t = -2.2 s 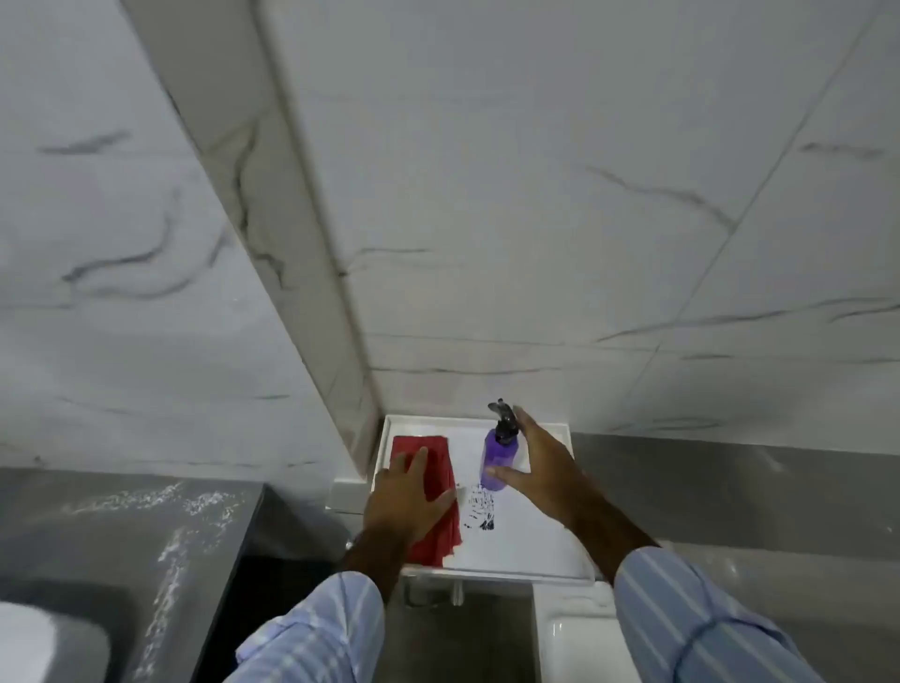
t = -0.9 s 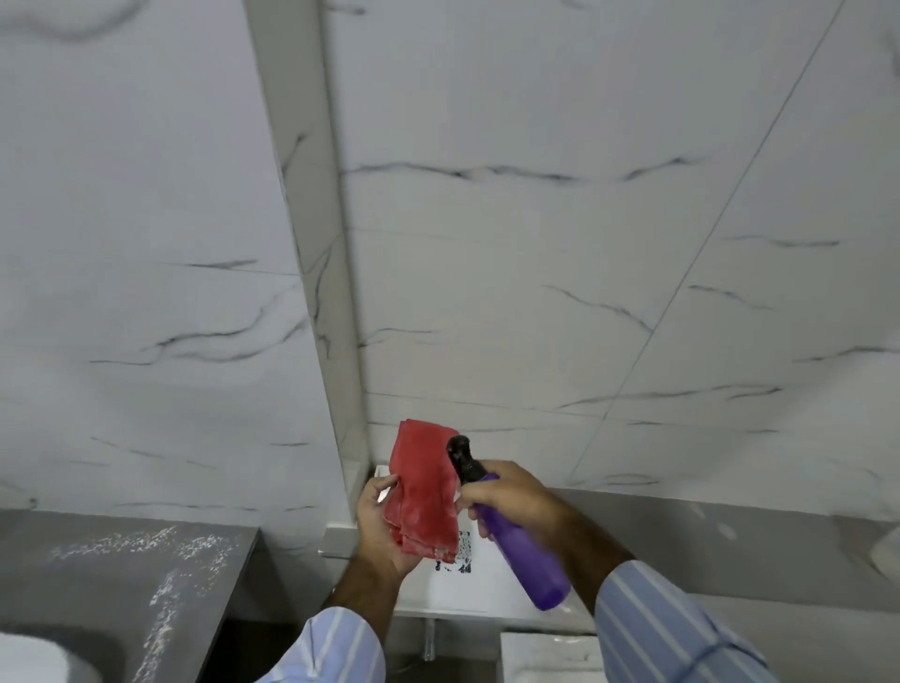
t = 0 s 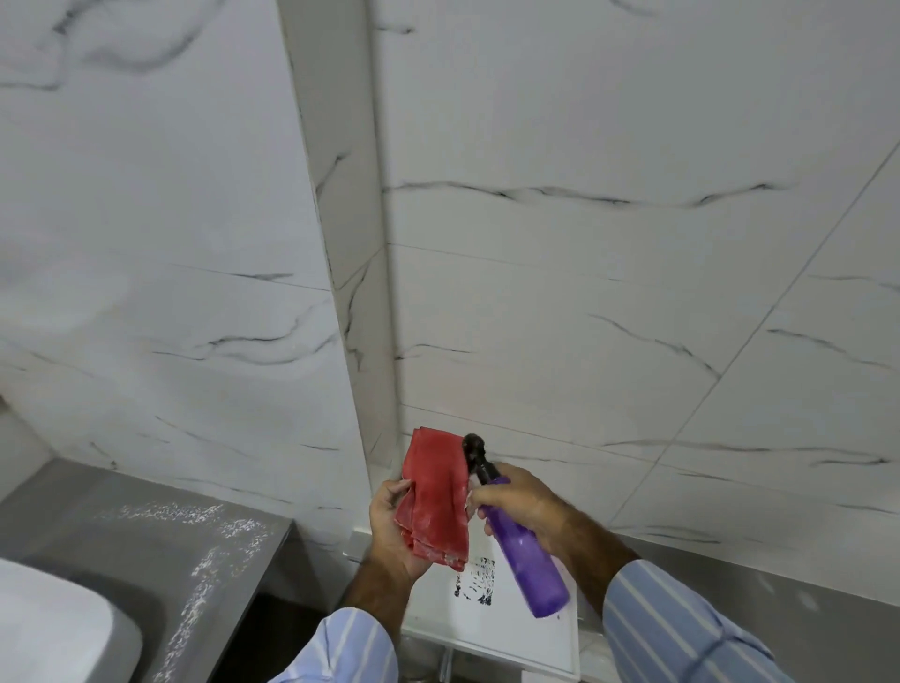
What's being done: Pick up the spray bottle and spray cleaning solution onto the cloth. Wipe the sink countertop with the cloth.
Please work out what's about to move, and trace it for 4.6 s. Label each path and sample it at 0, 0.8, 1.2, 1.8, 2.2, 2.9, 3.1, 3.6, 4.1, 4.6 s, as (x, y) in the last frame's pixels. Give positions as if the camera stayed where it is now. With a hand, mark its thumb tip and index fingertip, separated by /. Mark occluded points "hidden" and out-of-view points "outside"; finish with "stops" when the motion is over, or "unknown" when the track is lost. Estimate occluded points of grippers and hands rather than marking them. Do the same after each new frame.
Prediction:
red cloth: (435, 497) (419, 536) (410, 555) (203, 566) (107, 498) (82, 548) (67, 549) (120, 513) (142, 519) (202, 537)
purple spray bottle: (517, 538) (495, 534) (493, 527) (493, 527) hidden hidden hidden hidden hidden hidden
left hand: (420, 484)/(450, 479) (406, 519)/(438, 518) (397, 537)/(428, 532) (171, 593)/(195, 571) (56, 513)/(57, 506) (3, 520)/outside outside outside outside outside
right hand: (473, 509)/(470, 497) (476, 522)/(480, 515) (519, 517)/(515, 540) (242, 528)/(244, 520) (130, 504)/(142, 486) (111, 572)/(116, 562) (60, 573)/(63, 545) (116, 523)/(123, 493) (139, 529)/(141, 499) (200, 548)/(197, 516)

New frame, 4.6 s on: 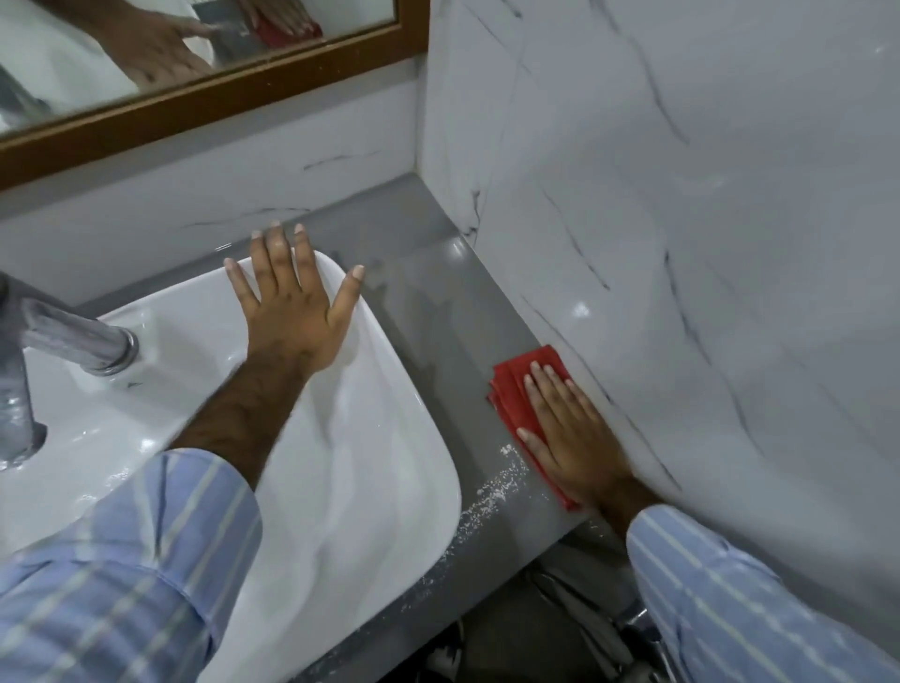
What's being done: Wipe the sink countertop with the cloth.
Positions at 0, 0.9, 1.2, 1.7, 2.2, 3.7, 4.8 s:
red cloth: (532, 415) (505, 415) (518, 433) (531, 465) (549, 466) (370, 625) outside
left hand: (354, 269)/(289, 230) (372, 418)/(342, 374) (287, 658)/(263, 531) outside/(116, 612) outside/(116, 626) outside outside
right hand: (524, 426)/(532, 376) (493, 423)/(514, 378) (499, 432)/(528, 389) (516, 463)/(544, 420) (537, 467)/(566, 420) (352, 642)/(370, 582) outside

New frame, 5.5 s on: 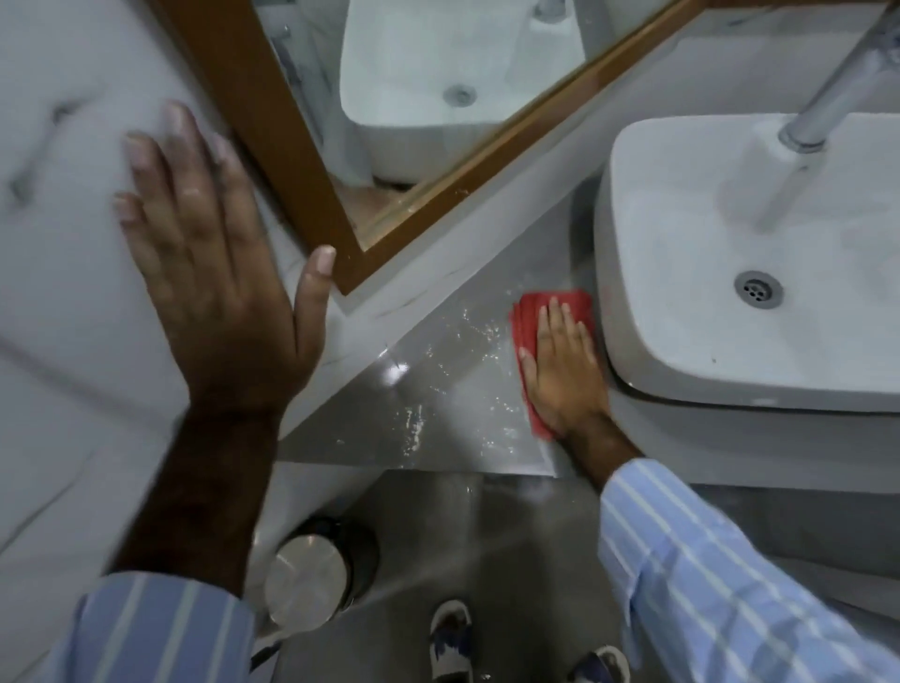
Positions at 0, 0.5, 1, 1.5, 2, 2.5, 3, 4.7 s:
red cloth: (548, 352) (473, 338) (502, 318) (432, 389) (378, 418) (516, 412) (534, 422) (645, 450)
left hand: (301, 240)/(191, 161) (306, 237)/(204, 146) (308, 241)/(206, 151) (297, 256)/(204, 166) (298, 248)/(191, 163) (299, 245)/(184, 162) (298, 252)/(193, 166) (503, 409)/(469, 363)
right hand: (532, 352)/(553, 316) (448, 336)/(469, 299) (475, 304)/(506, 274) (398, 397)/(419, 348) (347, 439)/(359, 389) (490, 418)/(521, 379) (531, 453)/(536, 403) (667, 480)/(672, 442)

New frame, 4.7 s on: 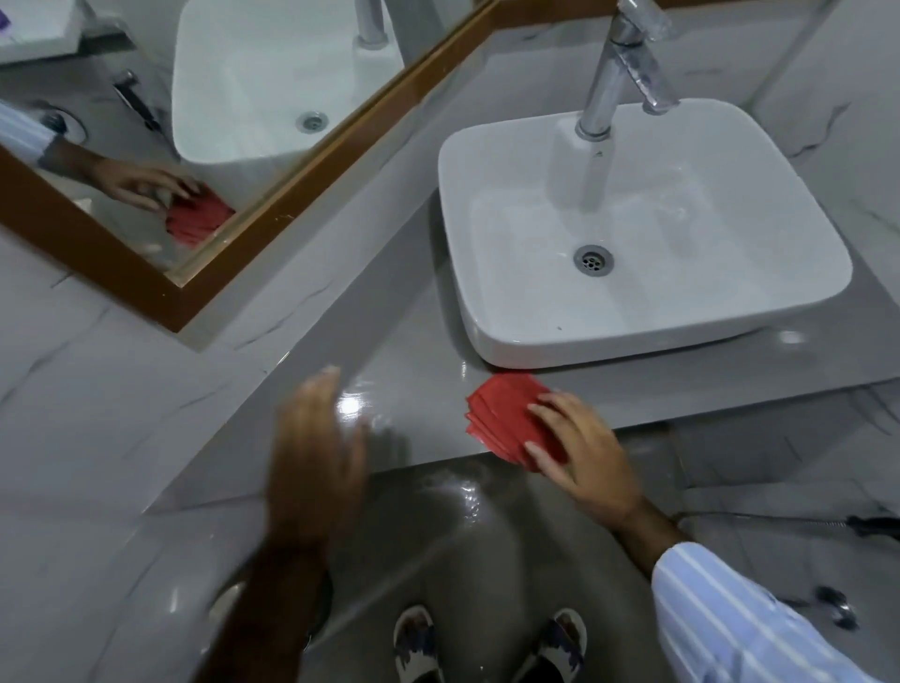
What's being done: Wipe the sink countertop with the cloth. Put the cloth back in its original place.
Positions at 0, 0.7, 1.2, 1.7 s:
red cloth: (512, 418) (580, 450) outside outside
left hand: (355, 408)/(322, 372) (541, 432)/(541, 434) outside outside
right hand: (530, 441)/(534, 407) (625, 465)/(645, 451) outside outside

